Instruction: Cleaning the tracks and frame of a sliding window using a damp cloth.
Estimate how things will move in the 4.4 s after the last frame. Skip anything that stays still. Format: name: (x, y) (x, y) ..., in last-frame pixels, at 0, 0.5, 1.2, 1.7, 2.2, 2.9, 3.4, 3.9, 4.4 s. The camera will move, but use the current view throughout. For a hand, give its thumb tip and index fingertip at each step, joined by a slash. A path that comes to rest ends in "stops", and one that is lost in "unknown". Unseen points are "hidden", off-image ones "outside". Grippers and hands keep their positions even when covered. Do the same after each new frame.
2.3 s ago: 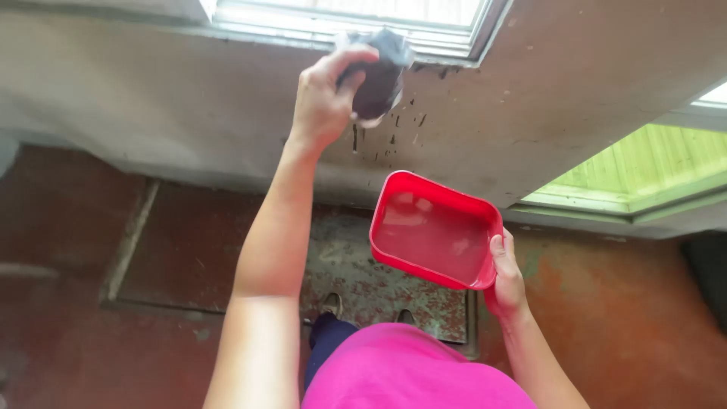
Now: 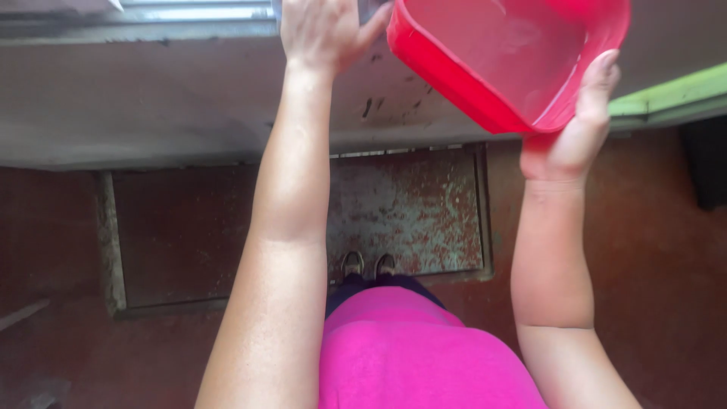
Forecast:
red plastic tub: (511, 48) outside outside outside outside outside outside outside outside
right hand: (620, 65)/(590, 49) (593, 24)/(584, 11) (587, 19)/(574, 9) outside/(590, 5) outside outside outside outside outside

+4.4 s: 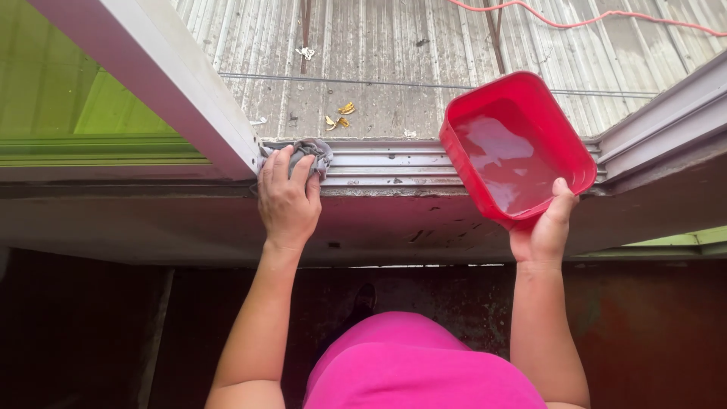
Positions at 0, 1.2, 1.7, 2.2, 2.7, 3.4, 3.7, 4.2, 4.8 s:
gray cleaning cloth: (298, 159) (502, 150) (544, 141) (469, 147) (542, 142) (361, 159) (269, 158) (409, 165) (479, 286)
red plastic tub: (518, 149) (575, 276) (581, 281) (559, 271) (564, 274) (506, 252) (465, 249) (463, 256) (476, 268)
left hand: (317, 172)/(312, 158) (525, 174)/(528, 143) (566, 165)/(572, 140) (498, 167)/(504, 147) (558, 166)/(574, 147) (380, 186)/(393, 170) (289, 166)/(290, 155) (410, 173)/(422, 166) (458, 312)/(500, 274)
right hand: (561, 173)/(562, 167) (632, 330)/(626, 309) (638, 340)/(621, 311) (618, 321)/(604, 296) (621, 323)/(616, 309) (566, 285)/(559, 266) (526, 273)/(519, 253) (527, 278)/(525, 259) (543, 293)/(539, 272)

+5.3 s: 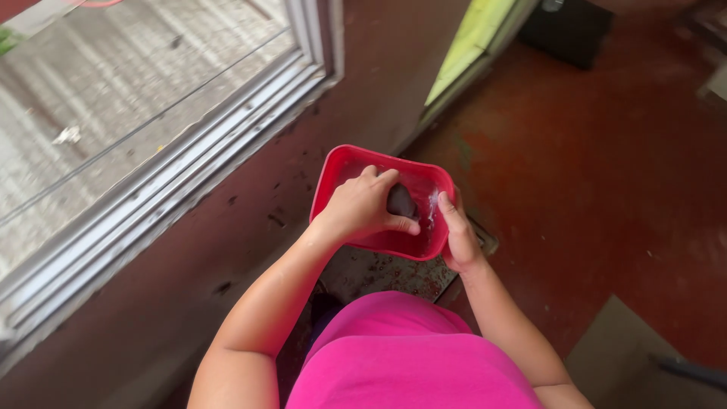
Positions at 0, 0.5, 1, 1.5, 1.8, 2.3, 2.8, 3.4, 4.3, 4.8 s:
gray cleaning cloth: (399, 201) (445, 194) (491, 216) (556, 269) (640, 343) outside outside outside outside outside
red plastic tub: (384, 202) (443, 213) (472, 232) (527, 278) (576, 330) outside outside outside outside outside
left hand: (411, 230)/(393, 191) (438, 213)/(474, 178) (525, 231)/(499, 226) (587, 272)/(562, 287) (651, 381)/(658, 345) outside outside outside outside outside
right hand: (445, 191)/(441, 174) (506, 220)/(503, 202) (545, 248)/(540, 231) (604, 312)/(595, 290) (663, 389)/(640, 359) outside outside outside outside outside

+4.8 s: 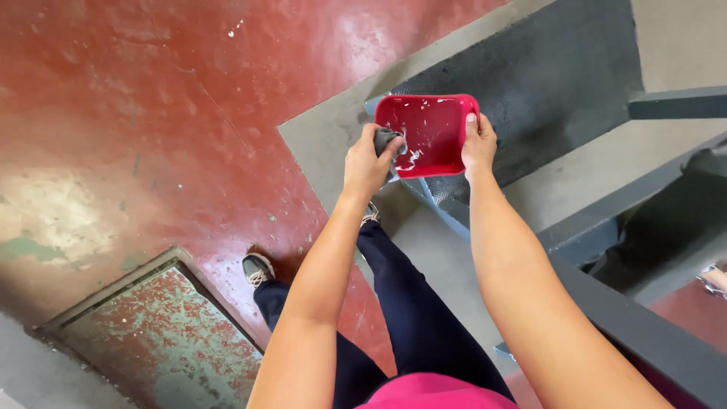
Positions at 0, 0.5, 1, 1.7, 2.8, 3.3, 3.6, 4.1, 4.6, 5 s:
gray cleaning cloth: (387, 145) (387, 153) (297, 266) outside outside outside outside outside outside outside
red plastic tub: (427, 135) (423, 145) (379, 185) (379, 185) hidden hidden hidden hidden hidden hidden
left hand: (402, 141)/(383, 136) (399, 150)/(383, 145) (290, 258)/(292, 245) outside outside outside outside outside outside unknown
right hand: (470, 115)/(467, 113) (459, 128)/(462, 123) (350, 204)/(348, 197) outside outside outside outside outside outside unknown

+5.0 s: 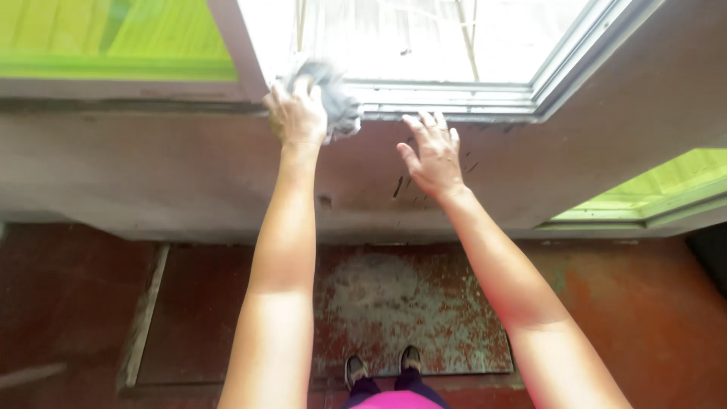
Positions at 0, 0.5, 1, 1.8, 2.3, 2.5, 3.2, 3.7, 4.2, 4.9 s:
gray cleaning cloth: (321, 100) (339, 117) (366, 118) (373, 117) (373, 120) (338, 82) (368, 114) (518, 125) (529, 111) (532, 121)
left hand: (320, 92)/(310, 79) (373, 116)/(338, 91) (386, 105)/(381, 90) (372, 95)/(370, 99) (377, 97)/(373, 100) (340, 59)/(335, 64) (391, 96)/(379, 88) (554, 117)/(542, 99) (562, 125)/(560, 103) (569, 130)/(563, 121)
right hand: (399, 148)/(405, 119) (384, 122)/(391, 96) (394, 113)/(396, 94) (392, 116)/(405, 95) (392, 114)/(402, 92) (389, 112)/(398, 96) (443, 111)/(453, 91) (547, 114)/(549, 85) (542, 128)/(551, 105) (537, 126)/(553, 102)

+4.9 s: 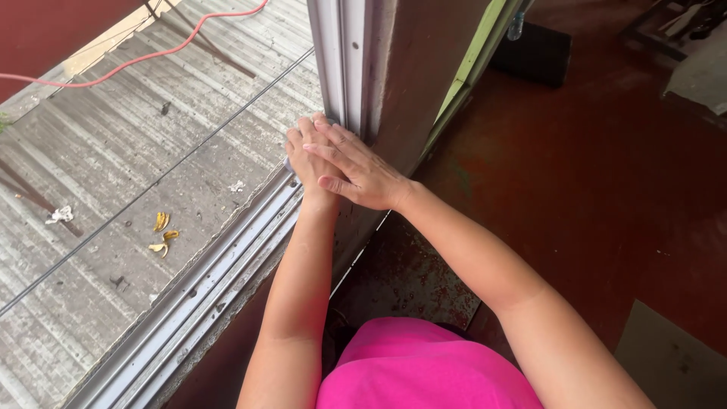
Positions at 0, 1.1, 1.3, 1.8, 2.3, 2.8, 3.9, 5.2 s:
gray cleaning cloth: (304, 161) (177, 289) (154, 319) (125, 362) (202, 298) (293, 182) (340, 127) (223, 278)
left hand: (334, 129)/(322, 125) (213, 253)/(192, 238) (178, 307)/(153, 287) (169, 325)/(141, 315) (239, 258)/(220, 253) (326, 159)/(307, 160) (356, 125)/(331, 125) (242, 254)/(221, 268)
right hand: (317, 183)/(304, 148) (188, 318)/(154, 271) (168, 387)/(109, 334) outside/(90, 359) (223, 326)/(169, 279) (310, 168)/(287, 143) (355, 131)/(321, 112) (316, 156)/(316, 156)

